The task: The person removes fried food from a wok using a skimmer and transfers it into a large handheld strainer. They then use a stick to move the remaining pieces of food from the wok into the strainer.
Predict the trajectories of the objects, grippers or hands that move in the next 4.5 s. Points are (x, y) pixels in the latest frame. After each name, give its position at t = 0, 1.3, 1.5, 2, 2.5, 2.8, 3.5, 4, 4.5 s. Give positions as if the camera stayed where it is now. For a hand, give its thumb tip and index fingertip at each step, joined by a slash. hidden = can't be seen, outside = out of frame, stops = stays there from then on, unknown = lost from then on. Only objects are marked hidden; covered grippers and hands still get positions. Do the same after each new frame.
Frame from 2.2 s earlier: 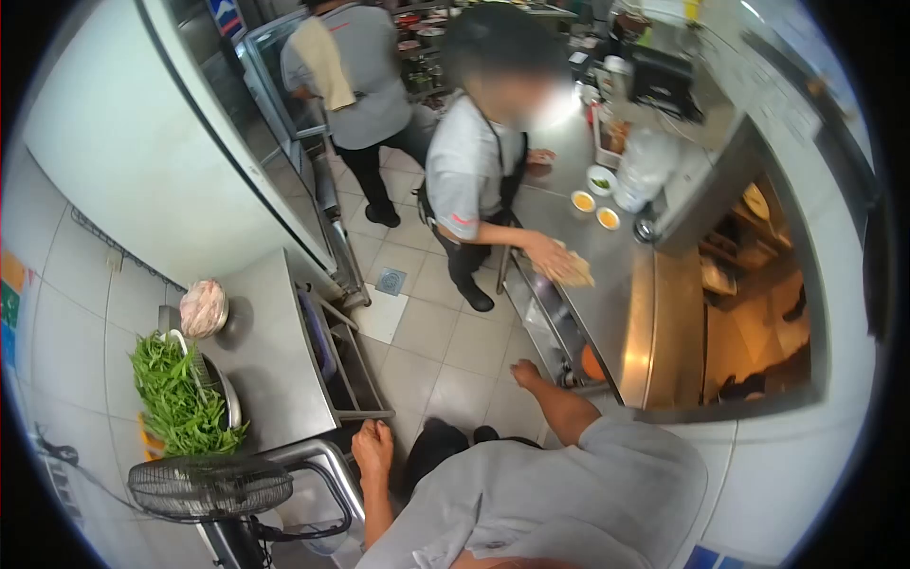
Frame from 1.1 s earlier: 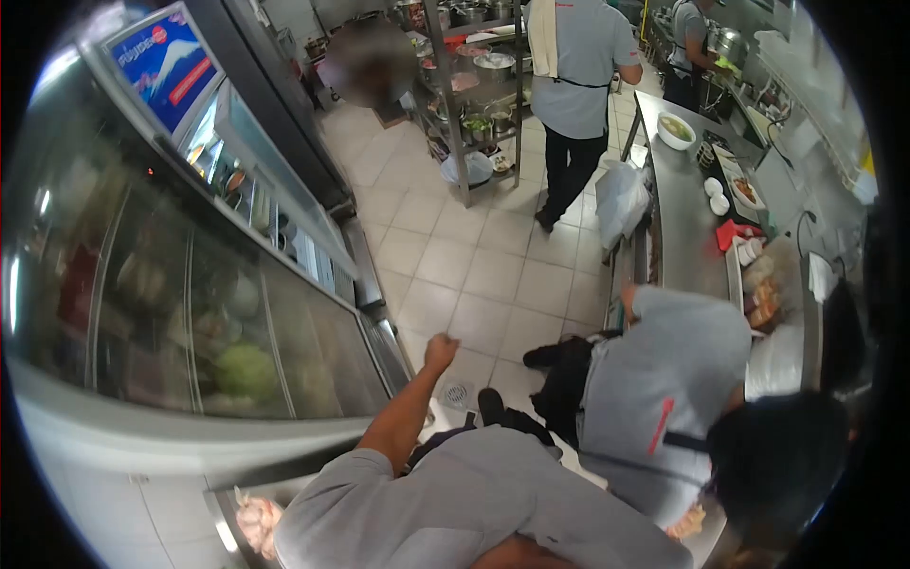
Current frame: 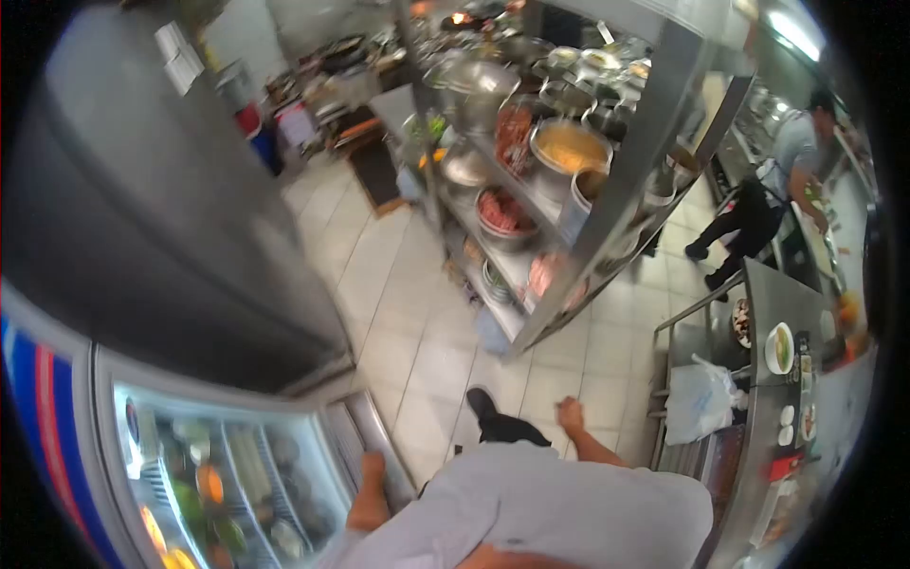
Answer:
large perforated steel strainer: hidden hidden hidden (388, 39) (388, 39) (388, 39) (383, 28) (358, 13) (296, 42)
long-handled steel ladle: hidden hidden hidden (357, 29) (370, 23) (378, 17) (387, 8) (378, 28) (370, 31)
left hand: (381, 450)/(380, 454) (307, 231)/(309, 234) (307, 221)/(308, 223) (295, 158)/(297, 158) (348, 39)/(350, 41) (373, 31)/(372, 32) (386, 33)/(386, 33) (349, 25)/(346, 25) (306, 51)/(304, 53)
right hand: (556, 401)/(561, 403) (349, 121)/(356, 133) (344, 108)/(350, 116) (351, 97)/(354, 101) (375, 67)/(379, 71) (378, 55)/(382, 55) (393, 39)/(398, 36) (383, 52)/(388, 48) (358, 41)/(364, 37)

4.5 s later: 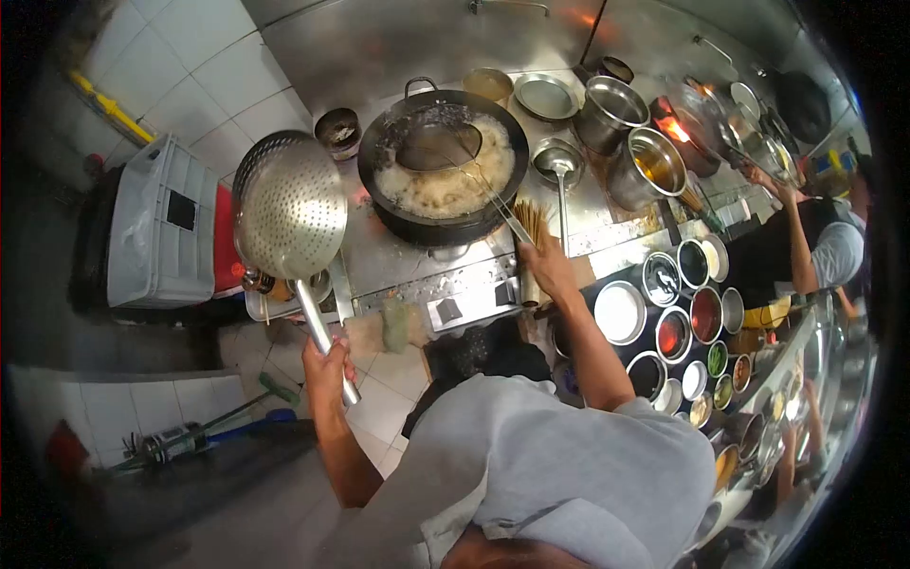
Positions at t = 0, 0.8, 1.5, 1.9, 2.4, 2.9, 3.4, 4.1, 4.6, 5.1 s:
large perforated steel strainer: (290, 203) (300, 256) (305, 278) (309, 280) (322, 270) (331, 256) (333, 259) (343, 257) stops
wire mesh skimmer: (438, 147) (486, 107) (475, 140) (453, 151) (452, 140) (461, 123) (471, 138) (456, 137) (452, 146) (438, 143)
left hand: (344, 336)/(336, 336) (369, 361)/(364, 362) (376, 374)/(375, 378) (381, 375)/(380, 381) (389, 370)/(387, 376) (394, 367)/(389, 364) (396, 367)/(391, 365) (401, 361)/(397, 363) stops
right hand: (530, 247)/(547, 219) (594, 176)/(578, 151) (582, 194)/(565, 176) (554, 205)/(538, 189) (543, 212)/(529, 193) (564, 198)/(550, 174) (619, 182)/(599, 162) (573, 194)/(557, 180) (569, 208)/(553, 193) (562, 192)/(545, 178)

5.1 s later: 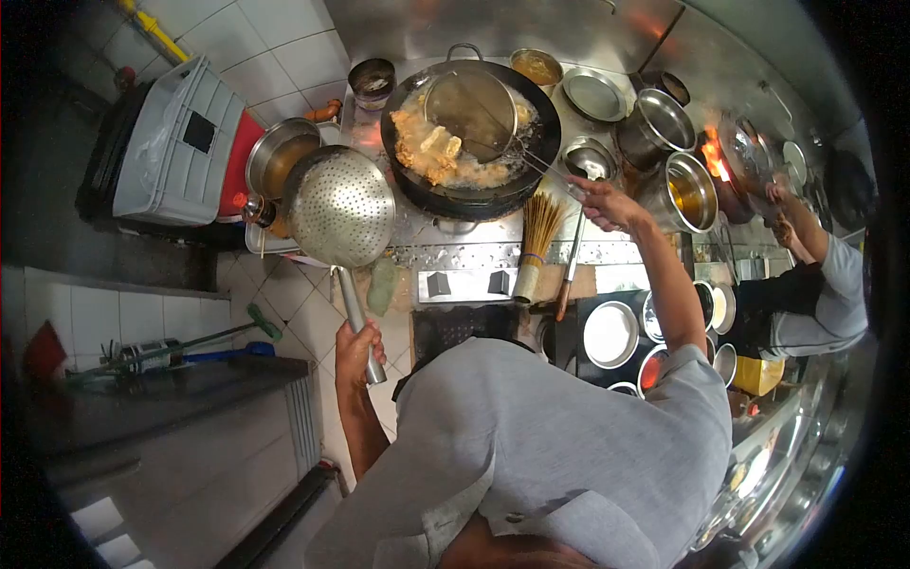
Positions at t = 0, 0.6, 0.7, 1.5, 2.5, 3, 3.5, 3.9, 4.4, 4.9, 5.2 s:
large perforated steel strainer: (340, 206) (339, 202) (337, 205) (337, 201) (331, 202) (333, 187) (338, 175) (337, 173) (328, 186) (335, 186) (338, 182)
wire mesh skimmer: (471, 115) (472, 115) (474, 116) (469, 121) (478, 113) (440, 113) (442, 109) (443, 101) (425, 97) (417, 111) (417, 108)
golden fried food strip: hidden hidden hidden (428, 137) (427, 129) (402, 133) (397, 138) (397, 138) (397, 138) (395, 148) (386, 141)
golden fried food piece: hidden hidden hidden (446, 142) (442, 125) (410, 124) (419, 107) (435, 98) (402, 135) (404, 145) (397, 141)
left hand: (374, 323)/(370, 319) (375, 313)/(371, 312) (374, 315)/(369, 312) (373, 311)/(369, 309) (370, 308)/(366, 310) (371, 282)/(370, 284) (373, 263)/(372, 267) (374, 260)/(373, 265) (371, 272)/(370, 275) (376, 270)/(374, 275) (379, 268)/(376, 273)
right hand: (583, 195)/(569, 176) (551, 224)/(546, 196) (558, 221)/(551, 195) (569, 214)/(559, 195) (550, 222)/(548, 201) (512, 209)/(509, 188) (509, 213)/(505, 193) (493, 211)/(497, 188) (471, 223)/(474, 191) (459, 229)/(465, 196) (458, 223)/(466, 193)

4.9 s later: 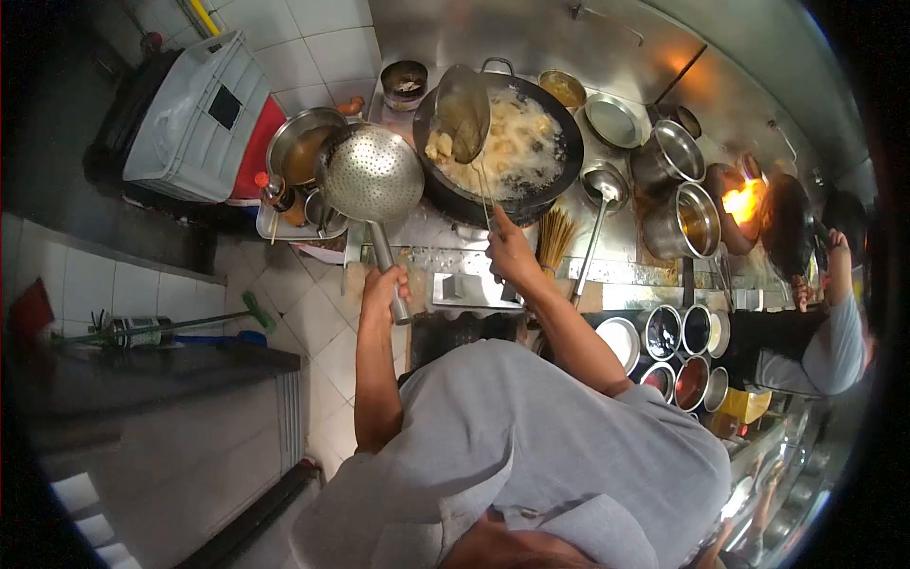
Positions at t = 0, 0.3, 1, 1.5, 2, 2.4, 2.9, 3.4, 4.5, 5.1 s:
large perforated steel strainer: (371, 174) (375, 170) (376, 175) (370, 194) (366, 205) (365, 202) (374, 193) (381, 192) (388, 182) (367, 200)
wire mesh skimmer: (462, 112) (464, 110) (510, 87) (555, 106) (519, 127) (523, 119) (562, 112) (566, 145) (519, 94) (542, 128)
golden fried food strip: (435, 145) (429, 136) (388, 168) (383, 191) (379, 201) (379, 197) (389, 191) (395, 190) (401, 176) (382, 193)
golden fried food piece: (445, 144) (440, 138) (392, 180) (399, 205) (396, 216) (396, 212) (404, 206) (411, 206) (411, 197) (395, 213)
golden fried food piece: hidden hidden hidden hidden hidden hidden hidden (537, 147) (389, 170) (367, 202)
left hand: (402, 262)/(399, 266) (405, 260)/(402, 265) (402, 260)/(400, 263) (395, 292)/(394, 293) (397, 303)/(395, 304) (395, 298)/(394, 300) (397, 292)/(396, 293) (400, 291)/(397, 296) (406, 281)/(404, 286) (392, 299)/(391, 301)
right hand: (489, 230)/(496, 200) (491, 222)/(499, 197) (552, 230)/(555, 198) (613, 199)/(609, 178) (587, 213)/(577, 196) (586, 223)/(582, 203) (598, 231)/(603, 205) (596, 240)/(596, 223) (573, 246)/(576, 216) (605, 216)/(599, 197)

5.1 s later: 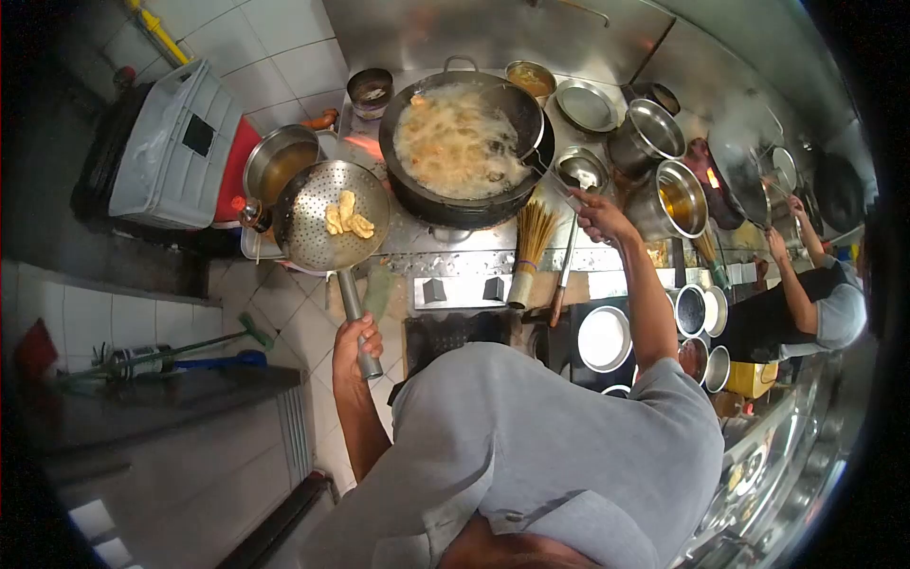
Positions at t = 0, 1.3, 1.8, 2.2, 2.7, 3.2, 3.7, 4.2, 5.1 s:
wire mesh skimmer: (505, 122) (510, 132) (537, 99) (514, 91) (507, 131) (487, 135) (481, 135) (501, 130) (476, 163)
right hand: (579, 206)/(571, 187) (579, 231)/(574, 210) (589, 212)/(590, 186) (597, 221)/(595, 190) (582, 228)/(575, 204) (583, 224)/(573, 202) (586, 223)/(573, 202) (618, 231)/(606, 200) (621, 224)/(588, 199)

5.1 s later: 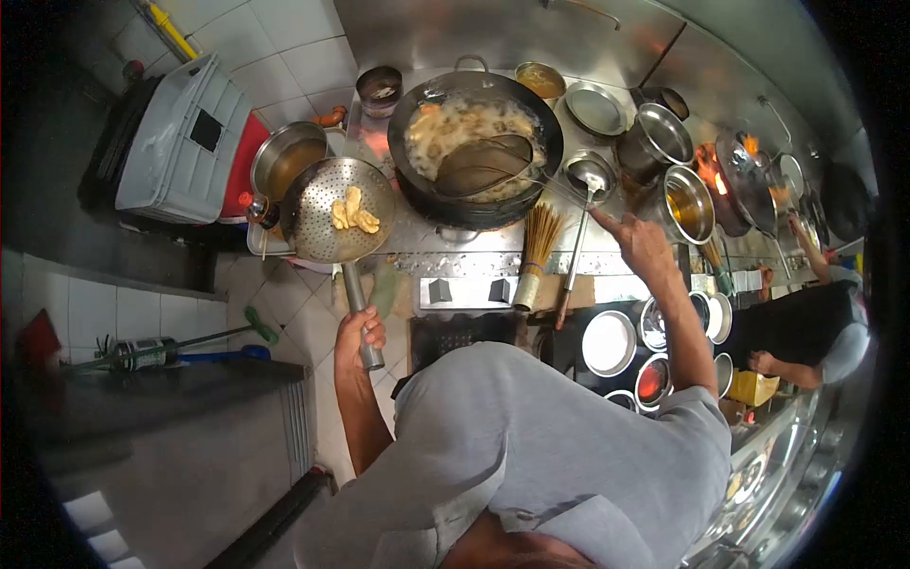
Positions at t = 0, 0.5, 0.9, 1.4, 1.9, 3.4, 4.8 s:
large perforated steel strainer: (338, 209) (339, 208) (336, 211) (334, 213) (336, 214) (344, 199) (316, 236)
wire mesh skimmer: (485, 165) (451, 103) (431, 106) (431, 115) (442, 117) (406, 120) (478, 140)
golden fried food strip: (353, 203) (352, 201) (349, 206) (346, 206) (348, 206) (355, 194) (328, 233)
golden fried food piece: (367, 220) (368, 219) (364, 223) (362, 225) (363, 225) (370, 212) (344, 248)
golden fried food piece: (340, 213) (339, 213) (335, 217) (333, 218) (335, 217) (343, 206) (318, 241)
golden fried food piece: hidden hidden hidden hidden hidden (376, 178) (344, 227)
left hand: (370, 304)/(369, 307) (371, 303)/(370, 306) (370, 306)/(369, 311) (369, 307)/(368, 311) (370, 306)/(370, 311) (376, 284)/(373, 289) (358, 327)/(359, 328)
right hand: (628, 230)/(596, 203) (556, 222)/(548, 186) (517, 210)/(512, 182) (517, 225)/(512, 196) (520, 232)/(518, 202) (511, 258)/(508, 223) (570, 212)/(556, 196)

